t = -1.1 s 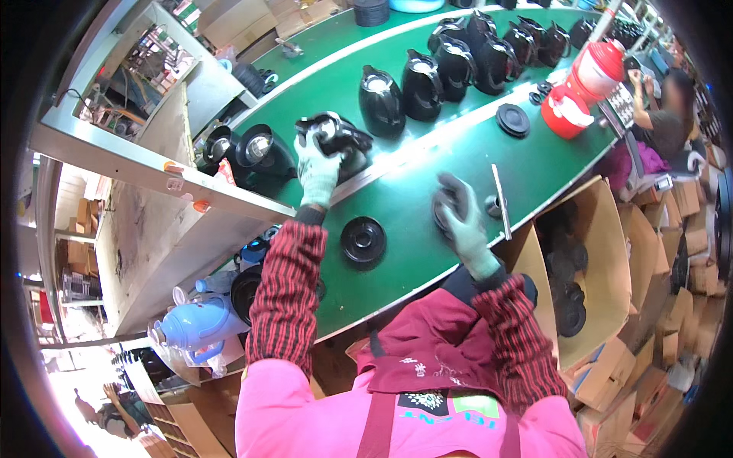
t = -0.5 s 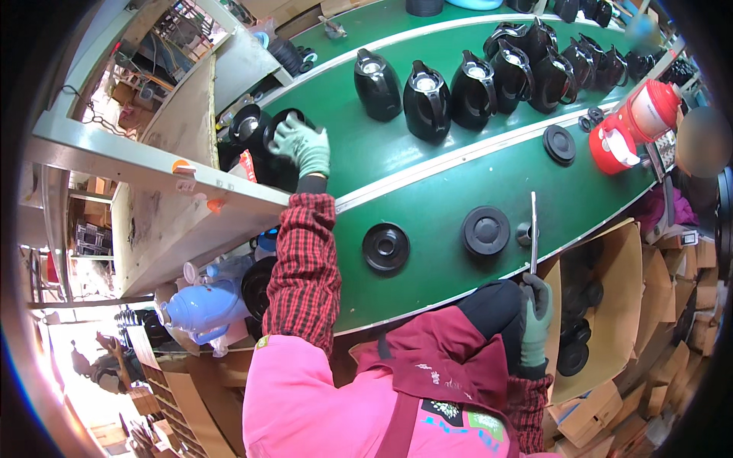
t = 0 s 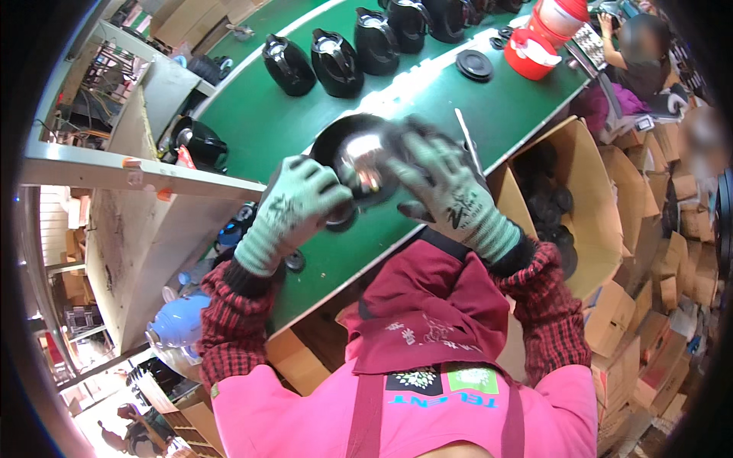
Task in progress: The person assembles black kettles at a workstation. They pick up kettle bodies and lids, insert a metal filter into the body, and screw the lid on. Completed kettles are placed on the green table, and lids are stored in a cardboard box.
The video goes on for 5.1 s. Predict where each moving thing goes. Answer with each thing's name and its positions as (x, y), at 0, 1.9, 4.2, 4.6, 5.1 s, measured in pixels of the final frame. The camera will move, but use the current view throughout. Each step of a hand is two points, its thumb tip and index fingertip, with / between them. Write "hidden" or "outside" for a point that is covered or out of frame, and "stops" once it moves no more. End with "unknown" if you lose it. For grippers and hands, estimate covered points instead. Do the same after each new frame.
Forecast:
black kettle body: (357, 160) (392, 264) (414, 265) (438, 283) (484, 282)
round black screw lid: hidden (444, 253) (503, 275) (490, 290) (484, 285)
left hand: (334, 213)/(345, 196) (380, 281)/(384, 256) (321, 259)/(337, 237) (414, 268)/(433, 234) (482, 326)/(490, 292)
right hand: (405, 206)/(388, 156) (437, 290)/(447, 200) (514, 271)/(494, 229) (496, 272)/(479, 247) (471, 269)/(481, 242)

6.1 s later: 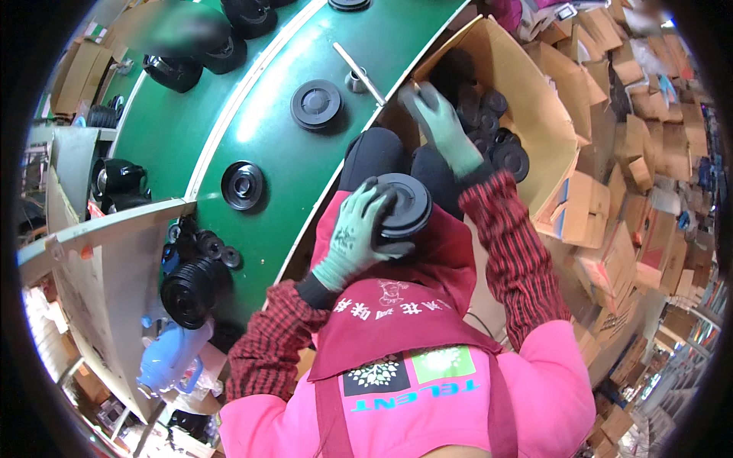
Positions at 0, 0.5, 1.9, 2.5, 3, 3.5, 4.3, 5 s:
black kettle body: (401, 223) (396, 239) stops
round black screw lid: (400, 205) (398, 198) (371, 207) (370, 219) (387, 215) (398, 226) (369, 214) (343, 215)
metal T-handle wrench: (359, 76) (392, 154) (363, 196) (364, 197) (390, 188) (412, 204) (374, 198) (342, 202)
left hand: (407, 251)/(391, 194) (364, 175)/(346, 122) (339, 155)/(332, 155) (374, 202)/(349, 178) (355, 206)/(373, 176) (392, 202)/(410, 196) (389, 194)/(376, 204) (368, 227)/(359, 207)
right hand: (393, 116)/(400, 92) (411, 164)/(393, 139) (347, 160)/(341, 148) (333, 162)/(334, 159) (440, 114)/(434, 128) (420, 279)/(421, 263) (320, 177)/(306, 170) (301, 188)/(291, 176)

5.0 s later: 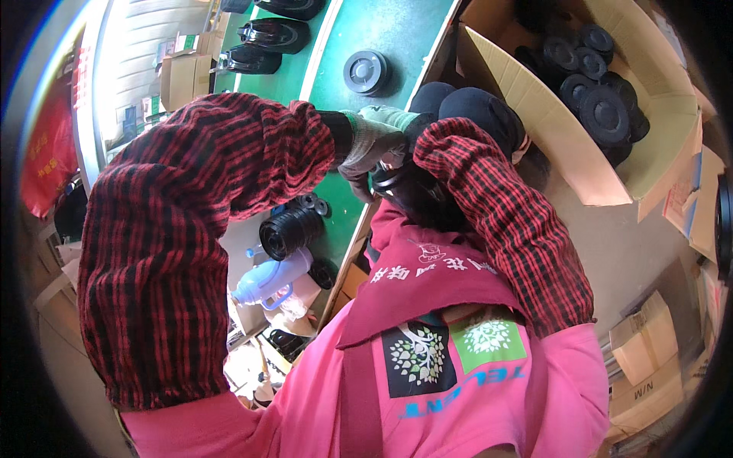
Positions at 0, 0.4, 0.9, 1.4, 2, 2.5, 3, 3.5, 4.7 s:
black kettle body: (421, 197) (421, 197) (421, 197) (421, 197) (435, 182) (429, 193) (447, 220) (435, 205) (308, 106)
round black screw lid: (392, 175) (404, 188) (413, 199) (415, 161) (437, 160) (436, 165) (450, 207) (437, 196) hidden
metal T-handle wrench: (387, 164) (392, 153) (399, 139) (405, 126) (403, 33) (391, 28) stops
left hand: (394, 188)/(401, 169) (389, 190)/(388, 193) (401, 189)/(390, 194) (389, 129)/(389, 148) (435, 204)/(425, 145) (442, 192)/(415, 156) (448, 223)/(426, 171) (420, 202)/(409, 162) (316, 123)/(290, 105)
right hand: (358, 153)/(356, 142) (341, 139)/(351, 144) (352, 146)/(360, 141) (381, 81)/(402, 88) (416, 50)/(432, 34) (436, 171)/(451, 162) (431, 181)/(431, 168) (424, 144)/(423, 140) (319, 112)/(334, 102)

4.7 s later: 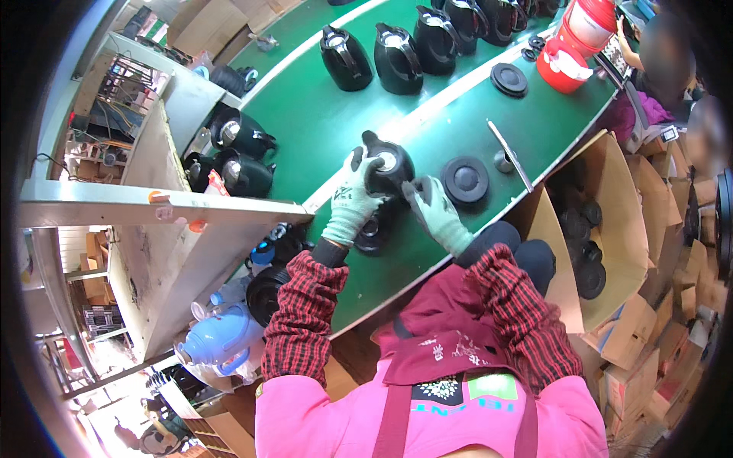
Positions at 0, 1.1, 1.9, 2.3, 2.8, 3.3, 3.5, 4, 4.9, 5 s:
black kettle body: (386, 172) (352, 80) stops
black kettle body: (240, 133) (293, 121) (466, 286) (462, 312) (436, 295) (385, 266) (400, 267) (444, 292) (473, 300) (476, 312)
round black screw lid: (465, 180) (465, 180) (465, 180) (465, 180) (465, 180) (456, 175) (482, 198) (505, 288) (532, 304) (520, 307)
left hand: (386, 196)/(373, 159) (305, 141)/(301, 127) (418, 327)/(432, 287) (410, 315)/(422, 280) (392, 302)/(396, 271) (387, 292)/(392, 276) (387, 294)/(392, 274) (419, 306)/(426, 279) (416, 306)/(425, 283) (433, 280)/(441, 259)
right hand: (407, 191)/(415, 187) (469, 227)/(472, 210) (496, 286)/(499, 269) (509, 286)/(498, 279) (482, 280)/(474, 264) (436, 191)/(446, 150) (463, 235)/(474, 170) (482, 330)/(502, 256) (524, 310)/(515, 271) (521, 274)/(493, 273)

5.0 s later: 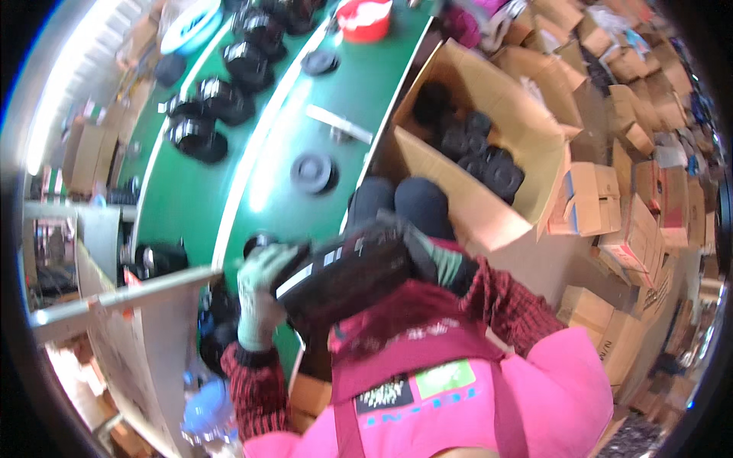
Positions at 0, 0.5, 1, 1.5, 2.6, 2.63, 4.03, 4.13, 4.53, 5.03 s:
black kettle body: (344, 275) (338, 262) (339, 256) (353, 263) (419, 225) (419, 225) (395, 274) stops
round black screw lid: (407, 244) (399, 224) (402, 217) (409, 237) (438, 173) (428, 184) (385, 246) (388, 249) (377, 260) (361, 252)
metal T-handle wrench: (339, 127) (339, 127) (339, 127) (339, 127) (339, 127) (339, 127) (382, 228) (385, 228) (362, 249) (338, 240)
left hand: (292, 271)/(291, 249) (283, 285)/(292, 269) (286, 285)/(291, 266) (315, 264)/(309, 233) (391, 308)/(383, 285) (387, 309)/(379, 282) (368, 226)/(370, 214) (370, 228)/(372, 217) (367, 195)/(359, 167) (358, 249)/(353, 226)
right hand: (385, 216)/(361, 231) (396, 221)/(362, 192) (398, 205)/(372, 182) (402, 222)/(380, 209) (437, 191)/(414, 176) (424, 207)/(404, 184) (399, 221)/(381, 202) (399, 181)/(373, 178) (356, 231)/(333, 204) (326, 228)/(318, 218)

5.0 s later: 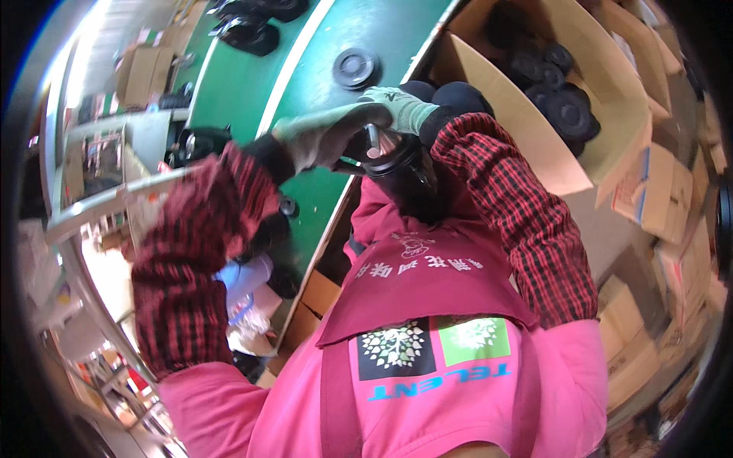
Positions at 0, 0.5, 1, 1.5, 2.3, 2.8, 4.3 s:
black kettle body: (412, 183) (412, 183) (412, 183) (412, 183) (412, 183) (412, 183) (421, 160)
round black screw lid: (392, 155) (398, 169) (406, 166) (409, 161) (379, 160) (387, 175) (420, 139)
metal T-handle wrench: (376, 140) (387, 148) (398, 139) (403, 132) (375, 142) (382, 168) (398, 38)
left hand: (382, 148)/(388, 125) (382, 155)/(378, 137) (378, 162)/(396, 135) (401, 139)/(420, 114) (397, 134)/(386, 155) (390, 161)/(390, 162) (429, 179)/(415, 128)
right hand: (362, 124)/(357, 114) (372, 130)/(380, 122) (429, 90)/(421, 107) (428, 116)/(415, 104) (352, 130)/(344, 128) (332, 149)/(330, 151) (412, 42)/(425, 33)

